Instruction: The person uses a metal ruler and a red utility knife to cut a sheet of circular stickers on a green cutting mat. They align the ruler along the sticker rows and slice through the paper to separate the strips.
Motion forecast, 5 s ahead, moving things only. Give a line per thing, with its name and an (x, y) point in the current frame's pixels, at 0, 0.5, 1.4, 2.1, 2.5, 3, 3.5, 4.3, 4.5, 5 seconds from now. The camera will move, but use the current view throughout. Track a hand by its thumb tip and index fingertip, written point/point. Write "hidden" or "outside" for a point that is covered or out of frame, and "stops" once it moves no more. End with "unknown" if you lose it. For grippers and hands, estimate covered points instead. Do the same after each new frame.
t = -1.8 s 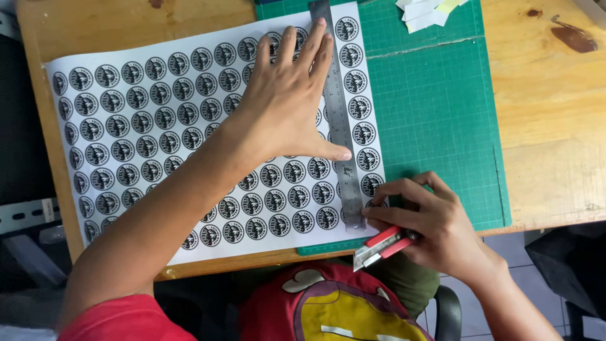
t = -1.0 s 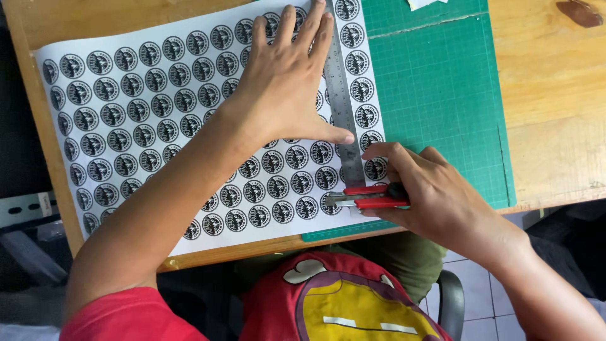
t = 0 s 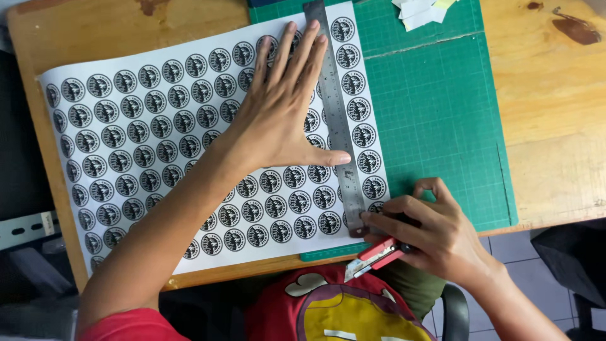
right hand: (388, 249)/(367, 216) (390, 242)/(369, 216) (394, 251)/(367, 229) (401, 256)/(366, 229) (399, 257)/(367, 229) (391, 250)/(364, 231) (392, 256)/(363, 231) (389, 248)/(364, 230) (385, 246)/(365, 229) (390, 252)/(362, 229)

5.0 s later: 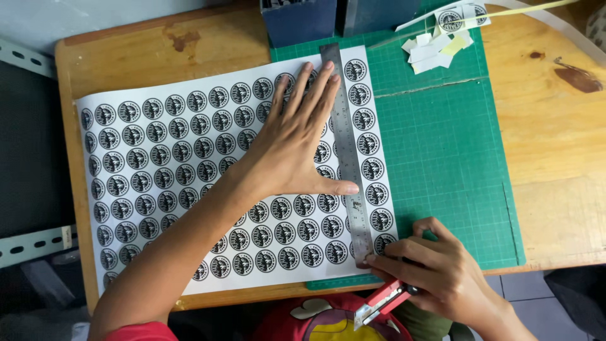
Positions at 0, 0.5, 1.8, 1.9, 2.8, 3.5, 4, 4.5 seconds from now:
red utility knife: (389, 296) (390, 296) (391, 296) (399, 291) (370, 77) (355, 77) stops
right hand: (397, 284)/(369, 259) (402, 288)/(370, 258) (384, 278)/(369, 262) (380, 277)/(375, 261) (376, 96)/(364, 63) (369, 101)/(351, 56) (367, 92)/(352, 56) (367, 96)/(349, 61)

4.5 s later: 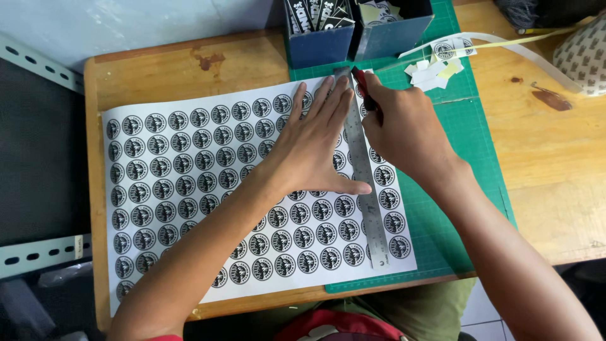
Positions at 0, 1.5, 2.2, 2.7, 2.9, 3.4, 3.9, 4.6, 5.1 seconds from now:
red utility knife: (367, 93) (374, 139) (382, 183) (386, 192) (388, 207) (390, 226) (395, 243) (403, 279) (402, 286)
left hand: (371, 192)/(349, 89) (372, 194)/(352, 113) (376, 203)/(357, 108) (372, 205)/(354, 133) (371, 203)/(355, 133) (369, 201)/(358, 127) (368, 210)/(362, 122) (374, 220)/(357, 123) (377, 220)/(366, 147)
right hand: (379, 111)/(362, 81) (386, 160)/(366, 111) (390, 209)/(377, 156) (397, 208)/(378, 159) (397, 223)/(383, 172) (399, 242)/(383, 189) (404, 258)/(388, 203) (411, 295)/(396, 239) (411, 303)/(397, 246)

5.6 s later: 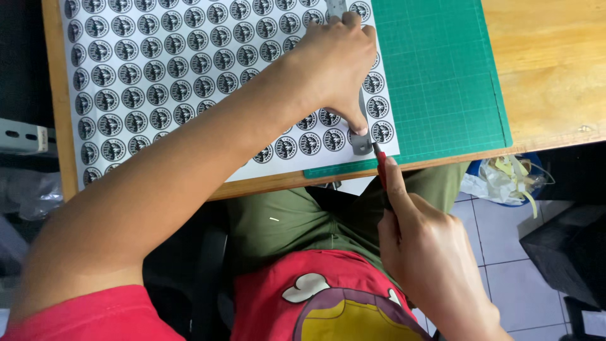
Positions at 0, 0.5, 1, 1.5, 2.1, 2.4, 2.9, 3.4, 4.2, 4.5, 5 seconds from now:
metal ruler: (346, 45) (346, 45) (346, 45) (346, 45) (338, 57) (333, 60) (333, 44) (328, 37) stops
red utility knife: (384, 180) (385, 183) (385, 192) (387, 198) (485, 82) (488, 51) (480, 42) (470, 31) stops
strip of round stickers: hidden hidden hidden hidden (373, 62) (373, 62) (373, 62) (373, 62) (372, 58) (372, 59) (361, 59)
left hand: (362, 139)/(359, 39) (370, 146)/(361, 54) (369, 148)/(361, 57) (367, 146)/(354, 90) (363, 135)/(349, 45) (352, 80)/(349, 22) (355, 71)/outside (350, 64)/outside (351, 63)/outside (345, 60)/outside (340, 50)/outside
right hand: (393, 220)/(387, 155) (397, 220)/(389, 159) (397, 232)/(395, 175) (401, 238)/(398, 183) (489, 124)/(479, 63) (468, 99)/(467, 42) (354, 13)/outside (345, 11)/outside outside outside outside

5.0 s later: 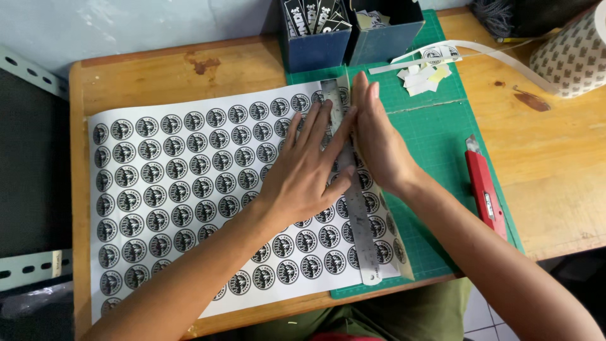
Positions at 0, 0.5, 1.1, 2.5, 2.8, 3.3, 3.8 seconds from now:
strip of round stickers: (375, 180) (366, 173) (363, 171) (360, 176) stops
left hand: (354, 167)/(354, 112) (352, 167)/(344, 118) stops
right hand: (381, 87)/(350, 78) (346, 124)/(342, 90) (349, 121)/(342, 93) (361, 179)/(364, 126) (368, 201)/(370, 145) (375, 231)/(376, 173) (382, 278)/(386, 208)

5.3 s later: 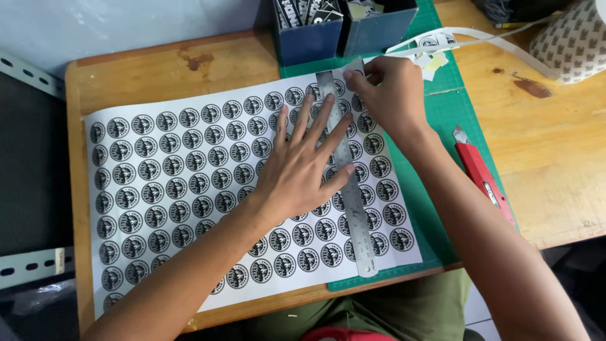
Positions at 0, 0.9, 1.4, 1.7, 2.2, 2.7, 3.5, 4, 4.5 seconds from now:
right hand: (347, 73)/(363, 86) (352, 69)/(371, 88) (360, 79)/(376, 94) (350, 80)/(388, 98) (358, 99)/(392, 118) (358, 107)/(395, 129) (367, 136)/(406, 157) (369, 159)/(410, 183) (380, 166)/(409, 190)

